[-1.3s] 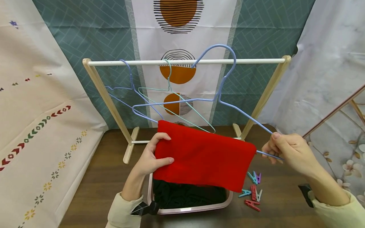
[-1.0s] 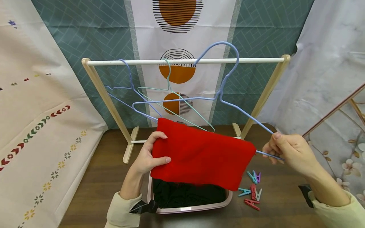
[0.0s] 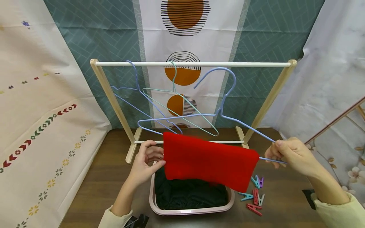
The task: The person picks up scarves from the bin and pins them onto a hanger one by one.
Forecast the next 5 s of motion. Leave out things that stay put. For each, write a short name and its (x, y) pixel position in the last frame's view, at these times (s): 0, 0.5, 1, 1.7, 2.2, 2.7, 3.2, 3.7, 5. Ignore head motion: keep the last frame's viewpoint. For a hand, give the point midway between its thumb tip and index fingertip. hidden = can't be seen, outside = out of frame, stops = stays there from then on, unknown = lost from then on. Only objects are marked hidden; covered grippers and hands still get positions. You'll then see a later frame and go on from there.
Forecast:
red scarf: (209, 161) (208, 167) (200, 160) (194, 153) (195, 156) (196, 156) (196, 162) (200, 162) (201, 150)
blue wire hanger: (218, 116) (213, 124) (202, 115) (196, 109) (197, 112) (200, 113) (198, 118) (204, 122) (196, 104)
left hand: (158, 153) (125, 137) (143, 122) (146, 126) (142, 133) (138, 134) (143, 140) (142, 142) (137, 139)
right hand: (277, 152) (271, 152) (256, 139) (247, 131) (246, 132) (247, 135) (246, 138) (248, 135) (248, 174)

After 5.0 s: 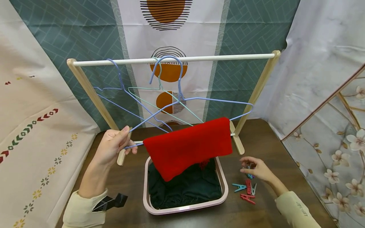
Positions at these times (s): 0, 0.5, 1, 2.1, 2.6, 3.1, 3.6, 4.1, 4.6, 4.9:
red scarf: (189, 147) (188, 146) (188, 149) (187, 153) (192, 155) (192, 156) (195, 158) (195, 160) (196, 163) (195, 165)
blue wire hanger: (182, 101) (183, 101) (184, 103) (186, 108) (191, 109) (195, 110) (200, 112) stops
teal clothespin: (240, 187) (240, 187) (239, 187) (241, 165) (242, 154) (220, 151) (201, 148) (185, 144) (167, 143) (160, 142)
left hand: (122, 140) (122, 140) (122, 140) (124, 143) (125, 143) (128, 143) (132, 144) stops
right hand: (240, 166) (233, 183) (233, 190) (239, 166) (241, 151) (222, 145) (204, 139) (186, 136) (168, 136) (160, 137)

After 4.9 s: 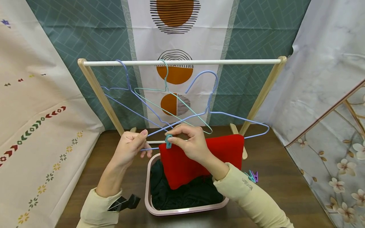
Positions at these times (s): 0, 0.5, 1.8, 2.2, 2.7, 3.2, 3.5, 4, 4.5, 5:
red scarf: (199, 166) (199, 165) (202, 166) (203, 168) (210, 171) (210, 168) (211, 168) (207, 163) (204, 160) (200, 156)
blue wire hanger: (208, 113) (207, 109) (213, 114) (211, 110) (220, 113) (222, 116) (222, 117) (216, 114) (211, 112) (203, 108)
teal clothespin: (169, 141) (166, 141) (170, 144) (168, 147) (171, 144) (171, 139) (171, 140) (167, 138) (162, 137) (155, 136)
left hand: (140, 142) (139, 142) (143, 144) (143, 145) (149, 145) (153, 146) (151, 146) (145, 145) (139, 144) (133, 143)
right hand: (166, 137) (163, 137) (166, 136) (164, 139) (165, 137) (167, 136) (170, 134) (204, 148) (226, 158) (244, 158)

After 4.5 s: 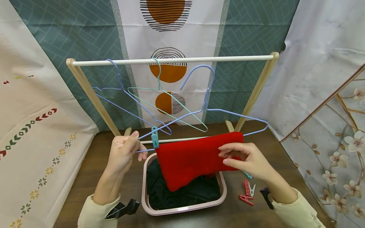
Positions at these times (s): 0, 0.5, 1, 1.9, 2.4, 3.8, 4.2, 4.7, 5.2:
red scarf: (198, 159) (194, 154) (192, 155) (192, 157) (191, 156) (192, 160) stops
blue wire hanger: (205, 110) (197, 106) (195, 107) (195, 107) (194, 107) (197, 111) stops
teal clothespin: (155, 137) (149, 136) (146, 136) (145, 137) (144, 137) (146, 138) (147, 140) (145, 140) (144, 140)
teal clothespin: (248, 175) (248, 175) (248, 175) (243, 171) (244, 171) (262, 151) (254, 143) (235, 141) (228, 136)
left hand: (132, 145) (126, 144) (123, 145) (121, 145) (120, 145) (121, 146) (122, 148) (119, 149) (117, 149)
right hand: (220, 156) (239, 155) (246, 158) (240, 172) (238, 172) (264, 146) (258, 135) (238, 133) (234, 130)

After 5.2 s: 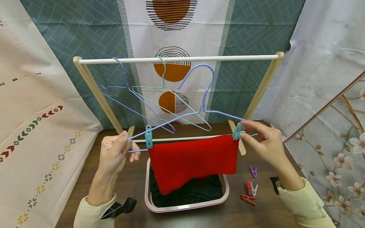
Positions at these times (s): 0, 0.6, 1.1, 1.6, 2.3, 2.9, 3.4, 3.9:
red scarf: (194, 160) (197, 162) (196, 163) (196, 165) (200, 170) (204, 164) (223, 151) (242, 148)
blue wire hanger: (202, 112) (202, 110) (203, 113) (203, 115) (207, 118) (212, 118) (240, 102) (266, 95)
teal clothespin: (149, 137) (149, 137) (150, 138) (149, 139) (153, 140) (155, 133) (176, 112) (200, 100)
teal clothespin: (238, 132) (242, 130) (241, 134) (242, 137) (247, 143) (251, 142) (276, 136) (300, 135)
left hand: (123, 146) (123, 145) (124, 145) (123, 145) (128, 145) (132, 135) (132, 139) (132, 154)
right hand: (239, 129) (246, 135) (263, 128) (257, 126) (258, 143) (269, 145) (299, 142) (325, 145)

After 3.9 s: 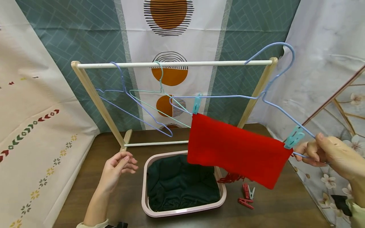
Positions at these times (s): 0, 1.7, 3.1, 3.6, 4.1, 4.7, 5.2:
red scarf: (238, 151) (266, 143) (235, 121) (231, 127) (228, 128) (224, 128) (223, 125)
blue wire hanger: (261, 99) (289, 93) (243, 76) (235, 85) (234, 90) stops
teal clothespin: (197, 104) (233, 95) (216, 83) (212, 92) (211, 94) (208, 94) (202, 93)
teal clothespin: (294, 137) (321, 137) (263, 110) (257, 117) (255, 123) (251, 123) (251, 119)
left hand: (130, 157) (145, 178) stops
right hand: (317, 147) (344, 150) (274, 117) (267, 123) (263, 129) (263, 127) (273, 120)

